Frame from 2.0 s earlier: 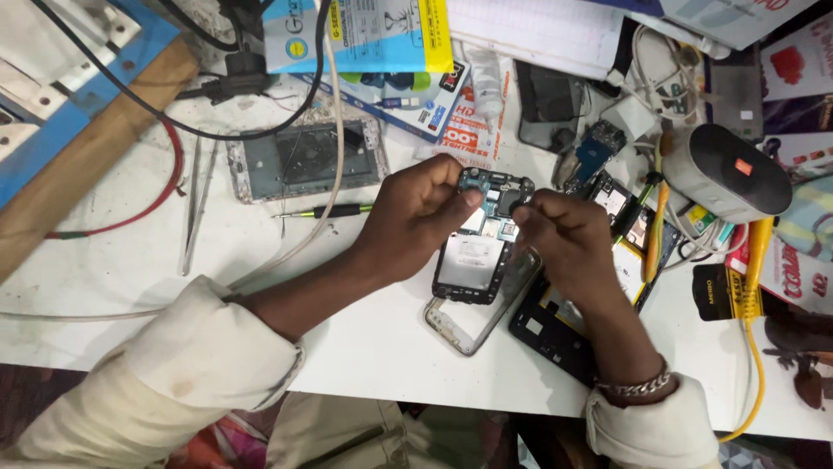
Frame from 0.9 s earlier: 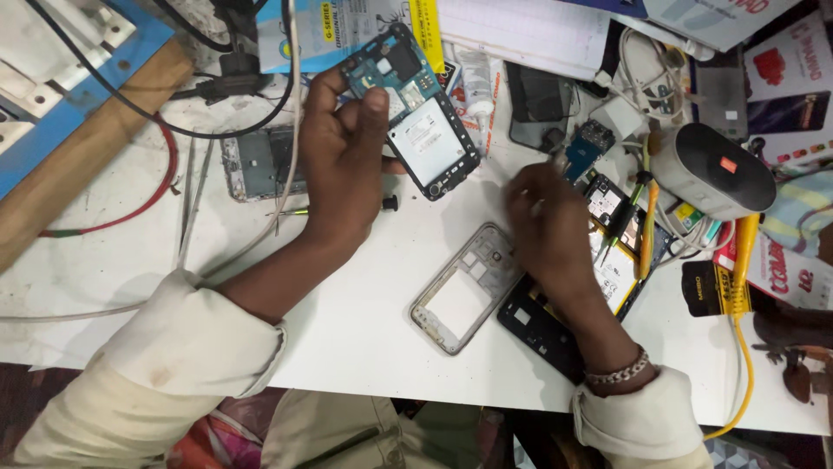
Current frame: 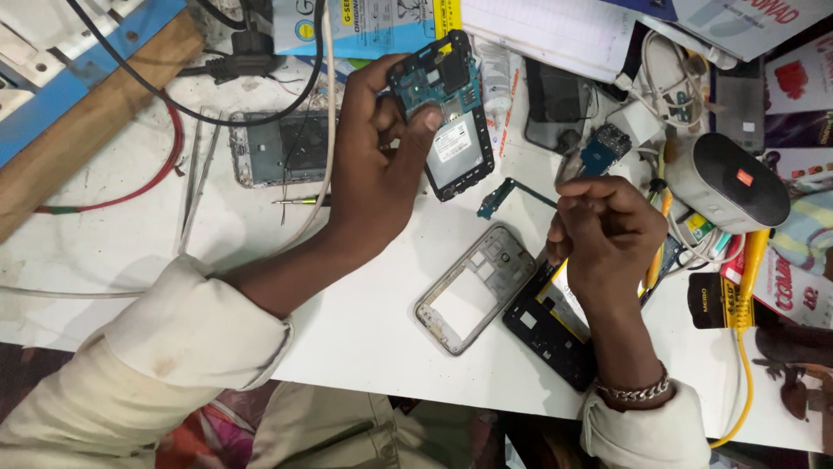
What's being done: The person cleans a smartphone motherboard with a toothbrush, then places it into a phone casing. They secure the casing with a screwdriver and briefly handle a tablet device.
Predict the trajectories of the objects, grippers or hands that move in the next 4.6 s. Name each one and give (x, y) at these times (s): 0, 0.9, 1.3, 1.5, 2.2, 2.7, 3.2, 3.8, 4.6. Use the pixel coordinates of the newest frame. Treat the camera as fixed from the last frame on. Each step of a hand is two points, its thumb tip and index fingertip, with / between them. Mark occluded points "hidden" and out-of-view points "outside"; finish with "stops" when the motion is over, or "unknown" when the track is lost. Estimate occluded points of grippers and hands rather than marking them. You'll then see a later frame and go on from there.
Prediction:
black phone chassis with teal motherboard: (442, 117) (481, 151) (477, 181) (479, 183) (460, 166) (460, 163) (460, 165) (459, 165) (457, 150)
left hand: (432, 122)/(406, 71) (475, 175)/(462, 112) (476, 169)/(463, 113) (478, 170)/(465, 109) (455, 144)/(435, 90) (451, 138)/(435, 88) (453, 141)/(438, 90) (450, 140)/(435, 91) (442, 132)/(418, 78)
right hand: (570, 197)/(563, 193) (571, 184)/(554, 179) (520, 201)/(517, 195) (512, 204)/(514, 191) (483, 240)/(532, 141) (485, 244)/(479, 214) (483, 243)/(480, 218) (496, 232)/(484, 211) (517, 212)/(514, 198)

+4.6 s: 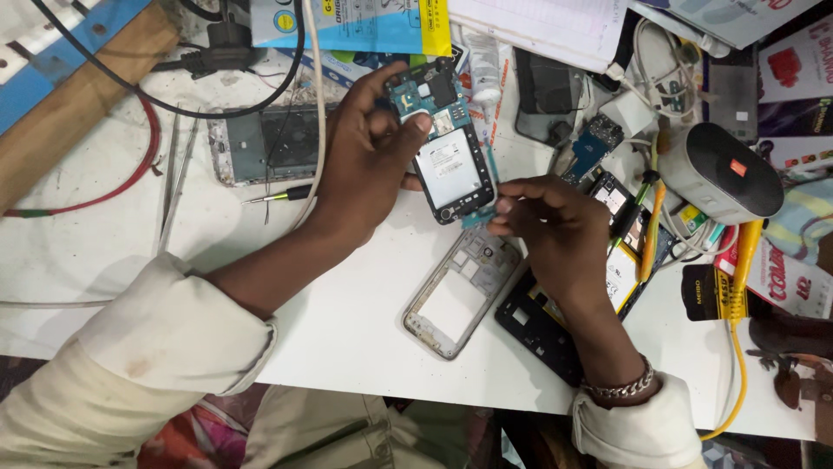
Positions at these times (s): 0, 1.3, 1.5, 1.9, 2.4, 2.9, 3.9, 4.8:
black phone chassis with teal motherboard: (442, 141) (451, 148) (451, 147) (449, 150) (447, 151) (445, 148) (451, 162) (417, 124)
silver-white phone casing: (461, 292) (461, 292) (461, 292) (461, 292) (461, 292) (461, 292) (461, 292) (455, 275)
left hand: (426, 122)/(401, 67) (438, 132)/(415, 74) (438, 131)/(417, 74) (436, 131)/(420, 76) (437, 127)/(423, 76) (431, 122)/(415, 72) (437, 132)/(423, 81) (398, 90)/(383, 49)
right hand: (505, 204)/(502, 190) (508, 192)/(509, 185) (510, 192)/(512, 183) (498, 196)/(498, 184) (496, 201)/(496, 189) (510, 203)/(498, 177) (530, 179)/(507, 203) (414, 333)/(436, 341)

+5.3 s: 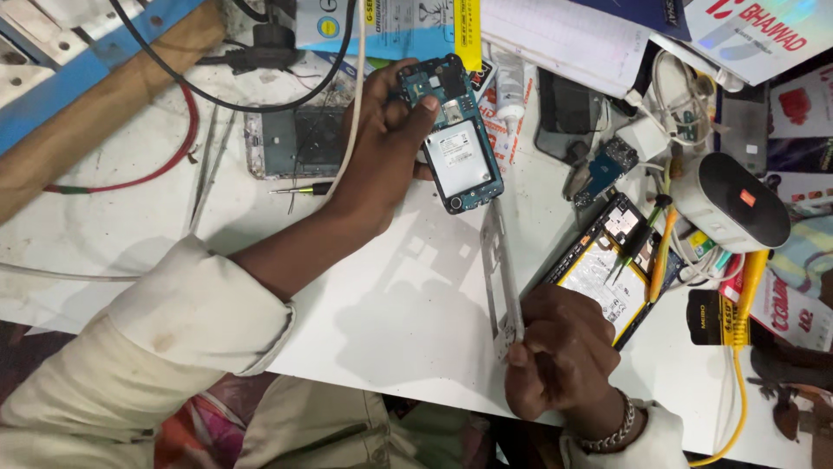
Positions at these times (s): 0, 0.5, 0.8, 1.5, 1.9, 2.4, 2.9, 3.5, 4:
black phone chassis with teal motherboard: (450, 134) (451, 134) (457, 151) (472, 184) (490, 225) (494, 246) (475, 268) (469, 277) (467, 279)
silver-white phone casing: (501, 284) (494, 274) (467, 285) (461, 282) stops
left hand: (434, 101)/(419, 65) (431, 98)/(419, 64) (441, 116)/(435, 85) (467, 150)/(449, 99) (492, 192)/(492, 143) (498, 223)/(501, 172) (467, 217)/(467, 206) (462, 231)/(462, 216) (452, 229)/(459, 204)
right hand: (518, 329)/(530, 337) (488, 325)/(496, 328) (443, 353)/(436, 343) (529, 262)/(536, 262) (557, 203)/(557, 180) (538, 216)/(536, 192) (513, 238)/(506, 211) (508, 242)/(500, 220) (505, 245)/(498, 222)

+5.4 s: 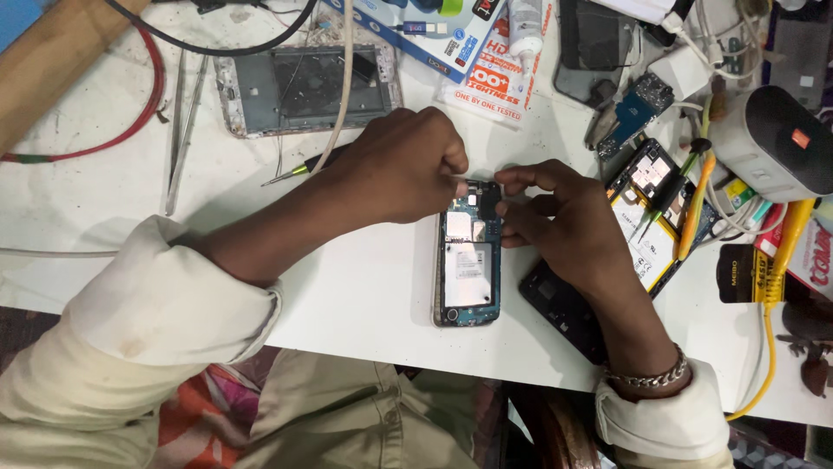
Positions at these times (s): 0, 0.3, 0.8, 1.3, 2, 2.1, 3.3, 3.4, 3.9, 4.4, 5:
black phone chassis with teal motherboard: (470, 253) (466, 249) (480, 236) (479, 233) (485, 242) (486, 243) (483, 136) (491, 130) (584, 158) (560, 209) (506, 153)
silver-white phone casing: (466, 250) (463, 246) (483, 238) (482, 230) (489, 238) (490, 239) (492, 133) (501, 127) (599, 158) (584, 204) (519, 151)
left hand: (459, 193)/(447, 173) (463, 189)/(462, 179) (474, 166)/(486, 162) (481, 172)/(488, 151) (495, 184)/(506, 173) (489, 184)/(501, 169) (472, 85)/(478, 77) (472, 82)/(473, 82) (481, 138)/(495, 139) (519, 224)/(510, 220) (495, 142)/(490, 139)
right hand: (507, 210)/(501, 181) (509, 211)/(498, 178) (529, 194)/(520, 168) (527, 196)/(517, 159) (536, 185)/(526, 184) (542, 187)/(532, 185) (530, 176)/(517, 170) (545, 160)/(530, 160) (646, 168)/(662, 159) (626, 198)/(673, 221) (555, 170)/(564, 147)

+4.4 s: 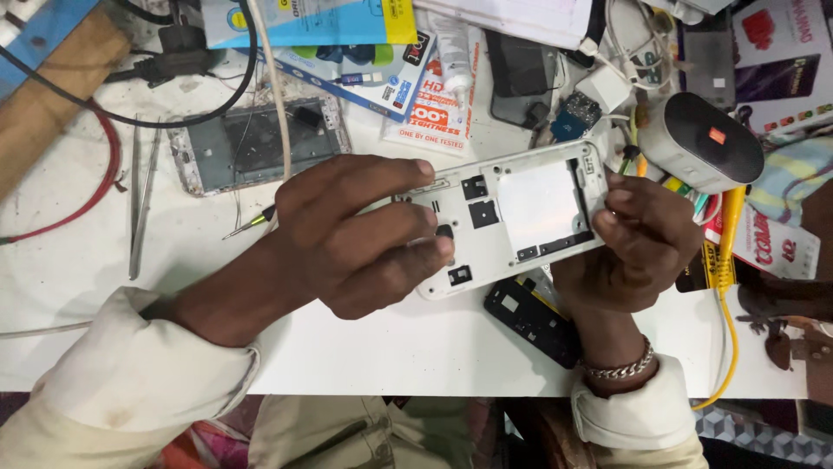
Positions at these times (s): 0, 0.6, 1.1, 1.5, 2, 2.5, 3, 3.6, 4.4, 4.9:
black phone chassis with teal motherboard: (501, 221) (461, 172) (455, 172) (453, 165) stops
silver-white phone casing: (501, 220) (461, 172) (455, 172) (453, 165) (452, 167) (448, 171) (453, 165) (447, 180) (440, 181) (440, 167)
left hand: (458, 241)/(445, 239) (445, 165)/(443, 162) (417, 158)/(442, 142) (407, 145)/(437, 127) (384, 110)/(437, 122) (395, 116)/(437, 135) (384, 110)/(449, 112) (384, 107)/(450, 117) (380, 101)/(438, 112) (370, 91)/(433, 105)
right hand: (569, 203)/(610, 221) (510, 181)/(517, 159) (511, 182)/(514, 154) (527, 175)/(519, 137) (535, 164)/(515, 135) (525, 164)/(503, 142) (516, 180)/(519, 128) (485, 225)/(520, 128) (529, 200)/(521, 163) (528, 199)/(518, 168)

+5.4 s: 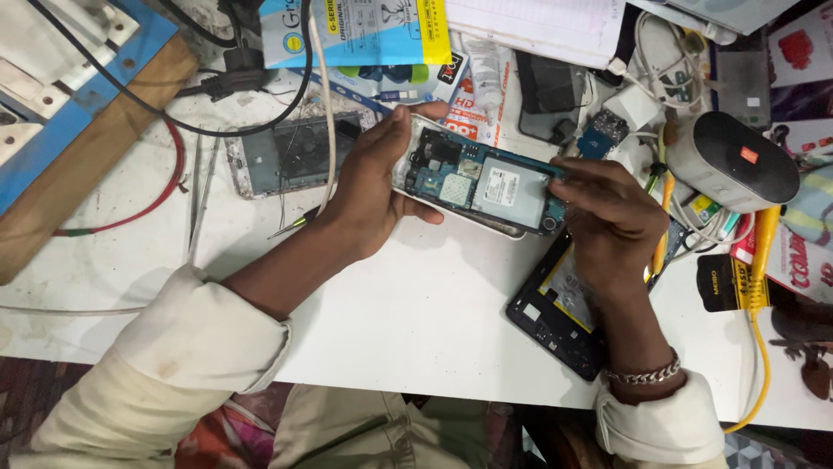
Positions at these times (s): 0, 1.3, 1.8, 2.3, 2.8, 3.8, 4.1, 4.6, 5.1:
black phone chassis with teal motherboard: (485, 181) (529, 141) (536, 170) (531, 183) (532, 178) (524, 179) (516, 184) (507, 188) (513, 191)
silver-white phone casing: (466, 182) (457, 206) (434, 157) (422, 114) (422, 117) (426, 118) (421, 122) stops
left hand: (398, 112)/(445, 111) (445, 159)/(462, 147) (398, 92)/(443, 88) (414, 152)/(423, 61) (402, 138)/(424, 73) (408, 134)/(422, 78) (405, 141)/(424, 84) (411, 140)/(428, 81) (410, 140)/(429, 80)
right hand: (568, 204)/(556, 185) (607, 175)/(607, 170) (631, 181)/(622, 172) (622, 189)/(611, 181) (617, 177)/(609, 172) (587, 182)/(591, 182) (582, 185)/(577, 181) (580, 192)/(561, 187) (584, 195)/(569, 189)

